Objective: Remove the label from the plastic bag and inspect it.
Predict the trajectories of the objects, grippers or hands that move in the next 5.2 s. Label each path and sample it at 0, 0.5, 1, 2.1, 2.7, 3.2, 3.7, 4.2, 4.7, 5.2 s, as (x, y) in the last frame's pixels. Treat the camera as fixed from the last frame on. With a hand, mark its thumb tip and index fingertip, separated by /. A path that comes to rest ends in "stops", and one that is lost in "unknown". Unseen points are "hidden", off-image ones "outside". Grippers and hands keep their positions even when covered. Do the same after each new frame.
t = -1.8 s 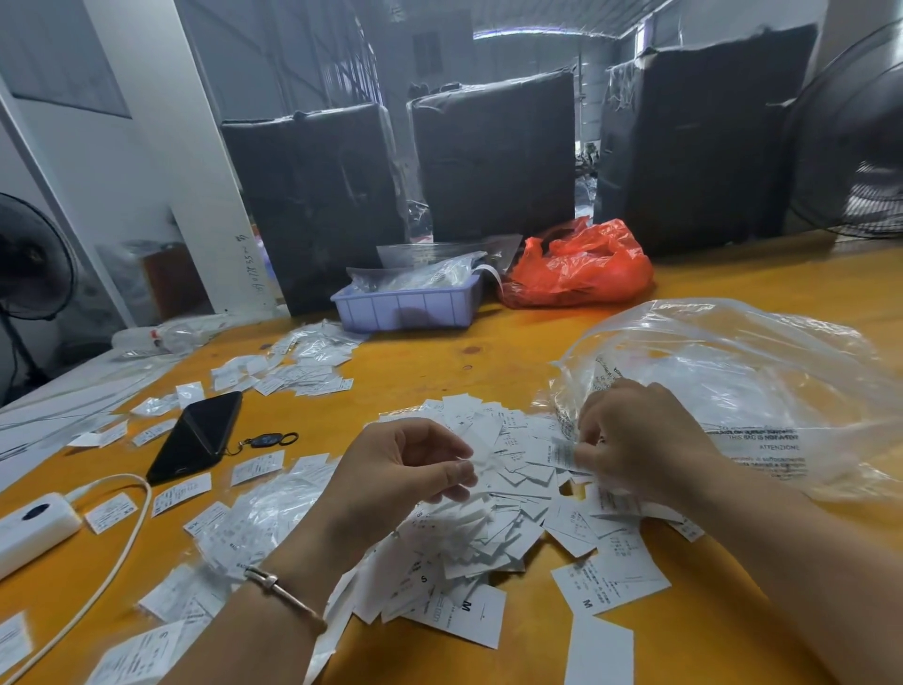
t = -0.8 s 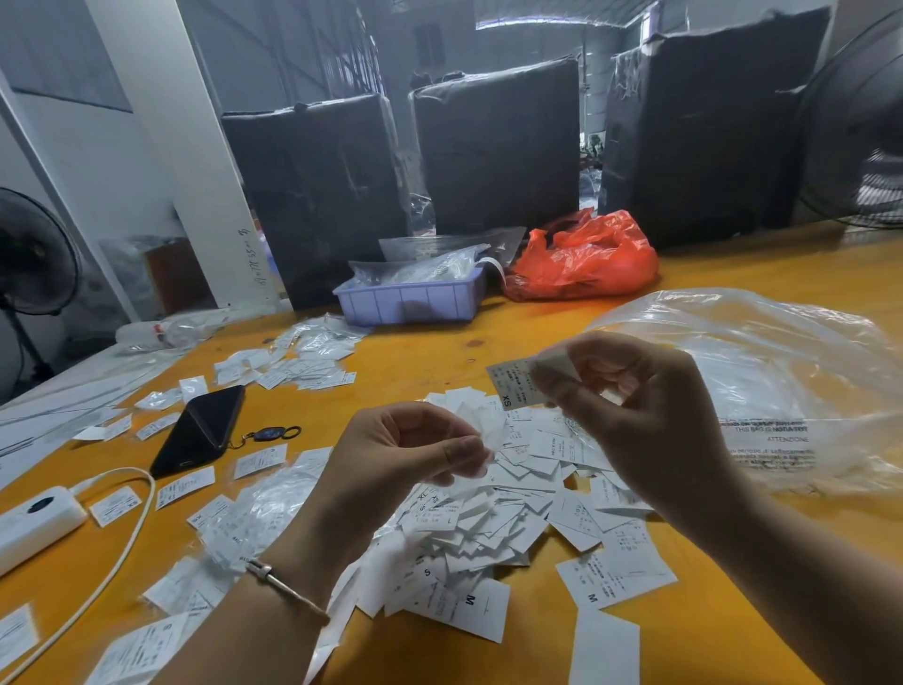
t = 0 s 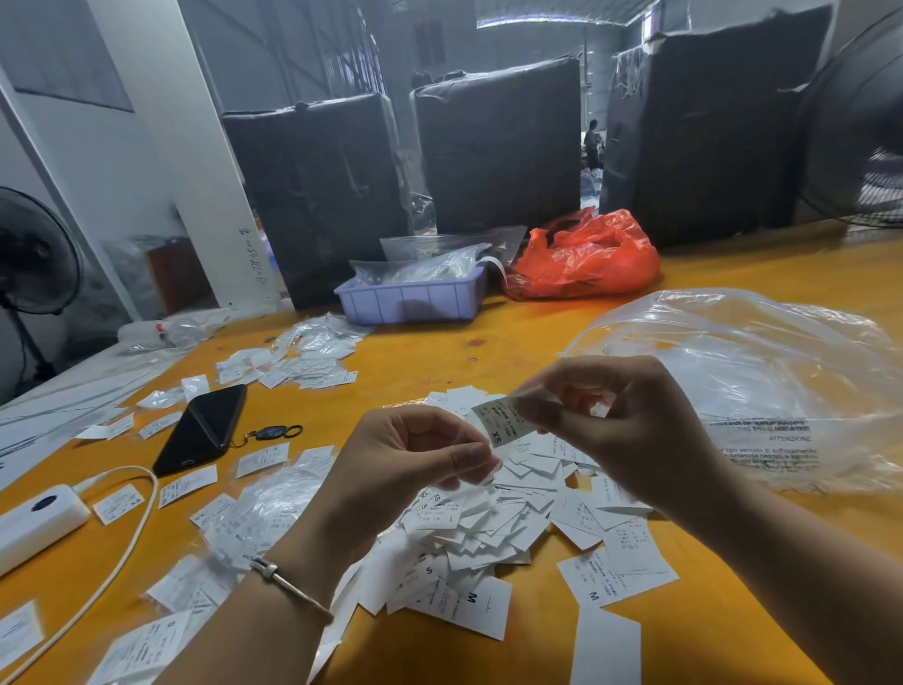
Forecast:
white printed label: (508, 418) (502, 419) (509, 440) (363, 462) hidden hidden hidden hidden hidden hidden
small clear plastic bag: (483, 441) (484, 449) (503, 445) (363, 465) hidden hidden hidden hidden hidden hidden
small clear plastic bag: hidden hidden hidden hidden hidden hidden (568, 380) (496, 434) (459, 414) (472, 445)
left hand: (489, 452)/(490, 444) (492, 451)/(491, 452) (483, 446)/(483, 446) (380, 419)/(388, 428) (388, 445)/(369, 436) (441, 445)/(436, 440) (457, 432)/(449, 421) (491, 468)/(494, 456) (447, 427)/(446, 425) (457, 460)/(462, 446)
right hand: (518, 408)/(511, 403) (524, 408)/(510, 394) (516, 418)/(507, 419) (637, 379)/(637, 360) (667, 389)/(666, 382) (658, 371)/(656, 384) (574, 379)/(568, 352) (512, 455)/(500, 416) (522, 465)/(515, 412) (534, 445)/(539, 409)

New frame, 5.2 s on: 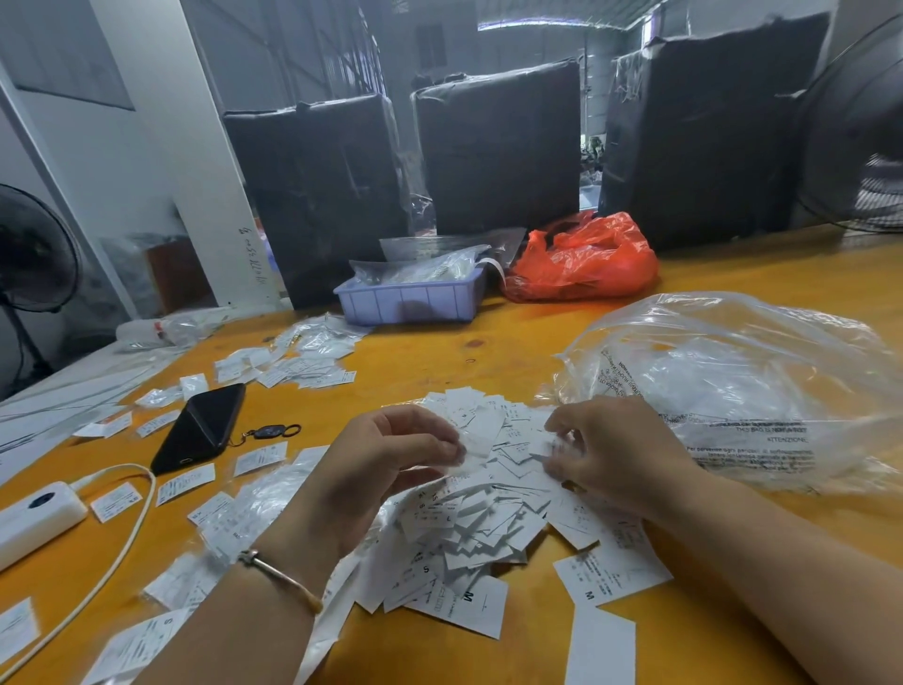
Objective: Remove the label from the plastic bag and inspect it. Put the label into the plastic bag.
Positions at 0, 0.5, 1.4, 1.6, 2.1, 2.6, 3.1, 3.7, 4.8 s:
white printed label: hidden (543, 428) (550, 385) (539, 392) (529, 400) (528, 402) (534, 393) (526, 432) (525, 433)
left hand: (454, 461)/(459, 446) (472, 474)/(478, 455) (490, 455)/(468, 452) (496, 451)/(478, 448) (507, 457)/(491, 449) (505, 453)/(493, 449) (505, 453)/(499, 446) (492, 442)/(489, 444) (491, 444)/(483, 438)
right hand: (532, 446)/(536, 410) (552, 423)/(544, 424) (527, 412)/(556, 273) (516, 415)/(531, 302) (512, 408)/(515, 340) (512, 407)/(513, 363) (518, 401)/(520, 357) (505, 434)/(492, 386) (499, 434)/(496, 439)

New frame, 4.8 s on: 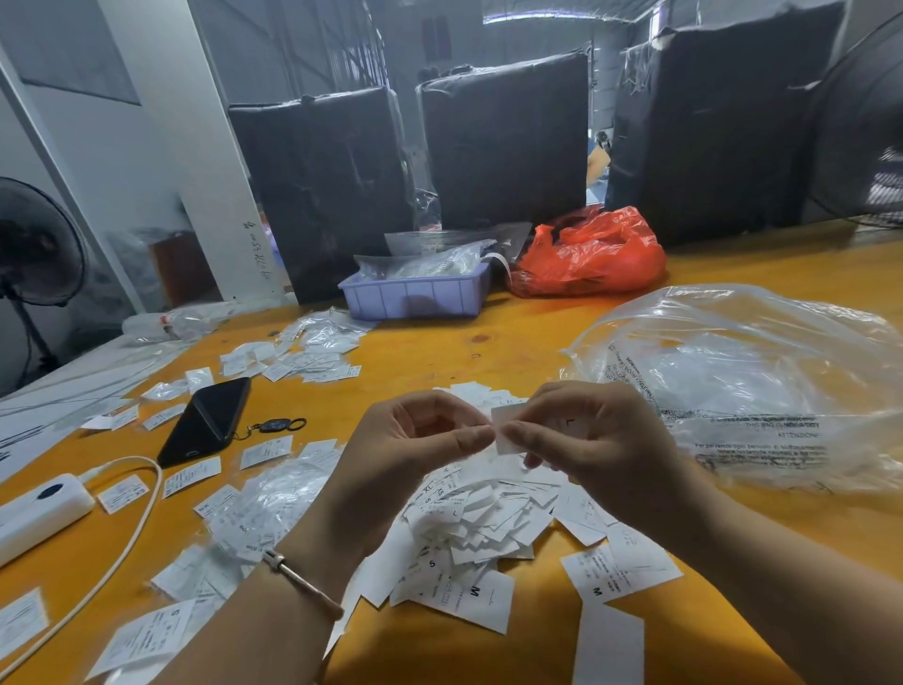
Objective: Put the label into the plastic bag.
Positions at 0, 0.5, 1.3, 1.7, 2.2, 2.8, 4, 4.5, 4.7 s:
white printed label: (533, 428) (582, 355) (533, 409) (517, 456) (488, 451) (452, 468) (341, 490) hidden hidden
small clear plastic bag: (488, 445) (504, 440) (504, 455) (506, 473) (487, 457) (452, 471) (344, 495) hidden hidden
small clear plastic bag: hidden hidden hidden hidden hidden hidden hidden (647, 367) (612, 347)
left hand: (498, 438)/(491, 432) (489, 438)/(492, 427) (494, 439)/(494, 429) (514, 464)/(512, 453) (493, 435)/(502, 433) (482, 430)/(477, 420) (368, 429)/(363, 448) (404, 412)/(400, 417) (434, 420)/(430, 425)
right hand: (506, 428)/(504, 433) (572, 370)/(570, 284) (536, 410)/(526, 404) (522, 451)/(512, 459) (525, 416)/(504, 405) (582, 373)/(573, 375) (677, 385)/(671, 386) (653, 358)/(650, 347) (617, 338)/(615, 322)

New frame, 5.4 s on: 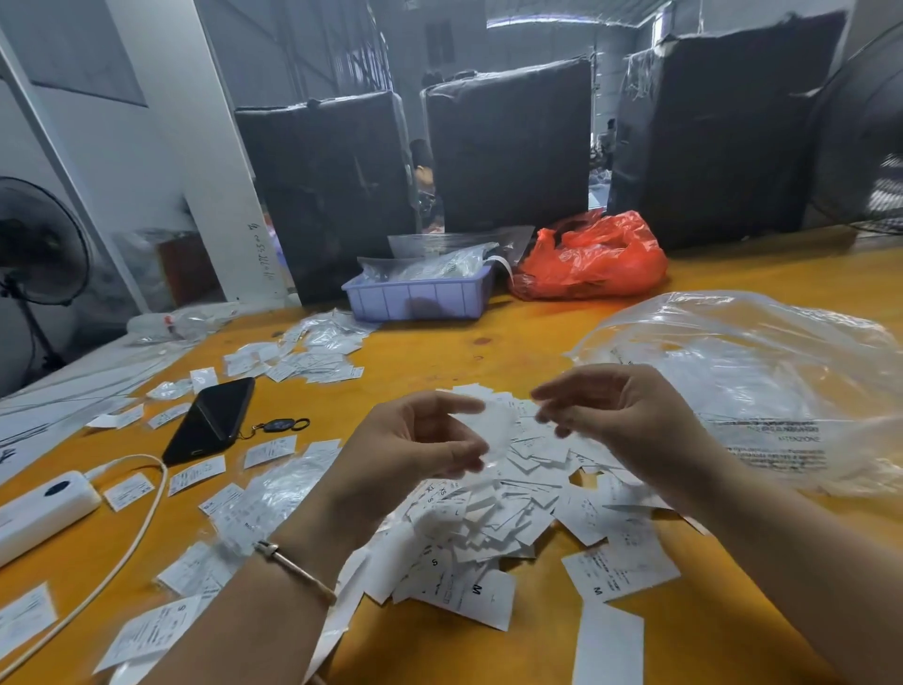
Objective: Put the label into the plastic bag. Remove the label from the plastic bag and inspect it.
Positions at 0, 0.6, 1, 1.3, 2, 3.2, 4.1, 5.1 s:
white printed label: hidden (558, 456) (541, 419) (535, 391) (510, 447) (532, 383) (532, 417) (503, 453)
small clear plastic bag: (488, 427) (476, 426) (478, 456) (482, 455) (491, 455) (503, 464) (503, 483) (495, 473)
left hand: (475, 451)/(482, 409) (466, 440)/(457, 422) (477, 447)/(481, 451) (471, 449)/(466, 429) (497, 449)/(493, 442) (506, 459)/(495, 455) (503, 460)/(503, 455) (506, 461)/(506, 459)
right hand: (546, 410)/(531, 393) (557, 441)/(547, 442) (558, 382)/(564, 396) (556, 400)/(557, 377) (502, 438)/(505, 450) (542, 387)/(530, 325) (542, 407)/(514, 361) (529, 417)/(515, 405)

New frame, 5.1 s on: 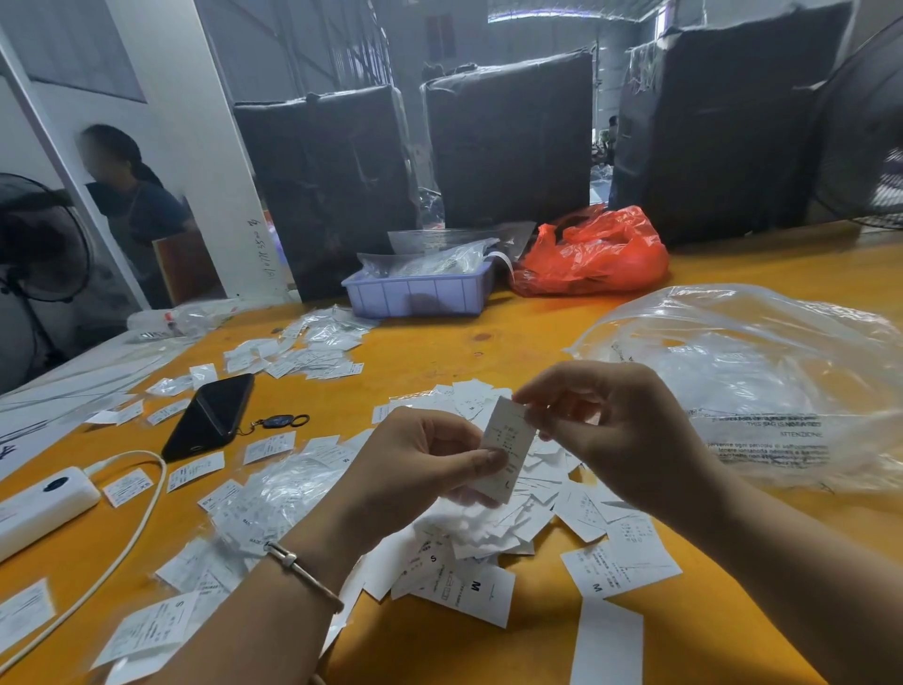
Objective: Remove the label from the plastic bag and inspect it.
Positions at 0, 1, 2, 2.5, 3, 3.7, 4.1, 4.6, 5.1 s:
white printed label: (502, 449) (471, 494) (325, 507) hidden hidden hidden hidden hidden hidden
small clear plastic bag: (494, 469) (473, 491) (330, 504) hidden hidden hidden hidden hidden hidden
small clear plastic bag: hidden hidden hidden hidden hidden hidden hidden (629, 358) (496, 445)
left hand: (505, 457)/(505, 455) (505, 444)/(495, 415) (345, 439)/(351, 451) (383, 421)/(387, 428) (437, 435)/(440, 440) (446, 447)/(451, 454) (447, 445)/(453, 454) (449, 439)/(454, 448) (513, 460)/(512, 429)
right hand: (528, 413)/(514, 401) (501, 456)/(491, 446) (644, 392)/(646, 373) (679, 389)/(669, 375) (677, 388)/(678, 376) (657, 382)/(674, 378) (677, 376)/(671, 387) (636, 352)/(630, 340) (499, 456)/(495, 426)

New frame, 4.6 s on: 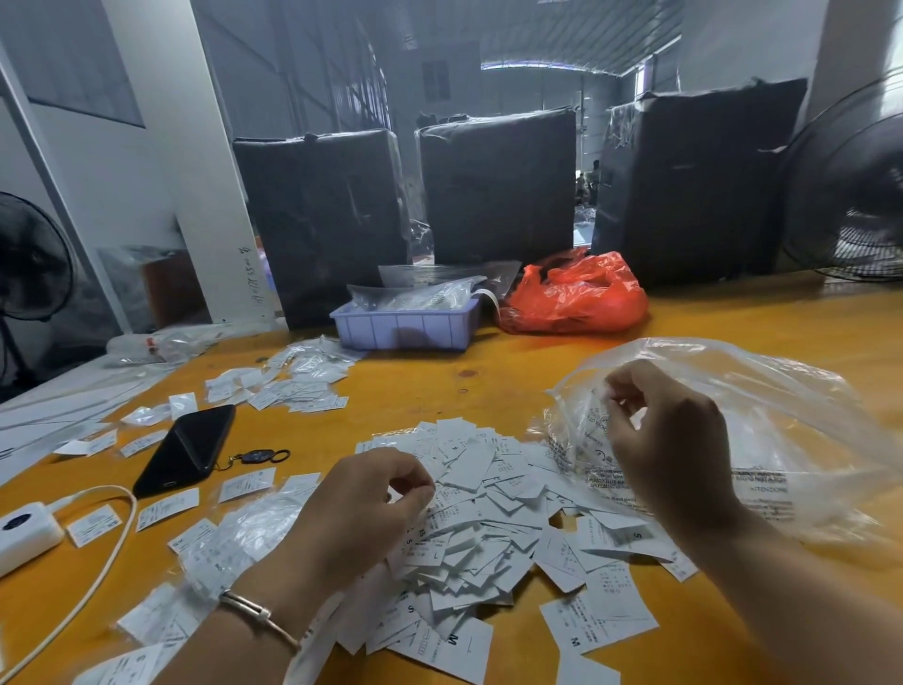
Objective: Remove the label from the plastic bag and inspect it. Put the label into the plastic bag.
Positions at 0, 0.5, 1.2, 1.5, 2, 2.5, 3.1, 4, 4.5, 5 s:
white printed label: hidden hidden hidden hidden hidden (466, 481) (479, 437) (478, 474) (517, 444) (520, 432)
small clear plastic bag: (607, 405) (477, 492) (420, 450) (429, 456) (420, 465) (418, 459) (417, 449) (452, 463) (457, 473) (459, 460)
left hand: (431, 482)/(436, 491) (493, 508)/(493, 475) (417, 449)/(413, 454) (422, 478)/(415, 451) (410, 456)/(414, 461) (413, 458)/(416, 463) (405, 429)/(407, 427) (465, 475)/(461, 463) (461, 484)/(451, 460) (469, 481)/(458, 436)
right hand: (614, 400)/(608, 388) (479, 503)/(476, 473) (507, 489)/(500, 457) (497, 479)/(493, 467) (498, 472)/(495, 449) (449, 472)/(463, 460) (506, 457)/(511, 441) (482, 479)/(494, 462) (519, 447)/(516, 377) (506, 429)/(502, 440)

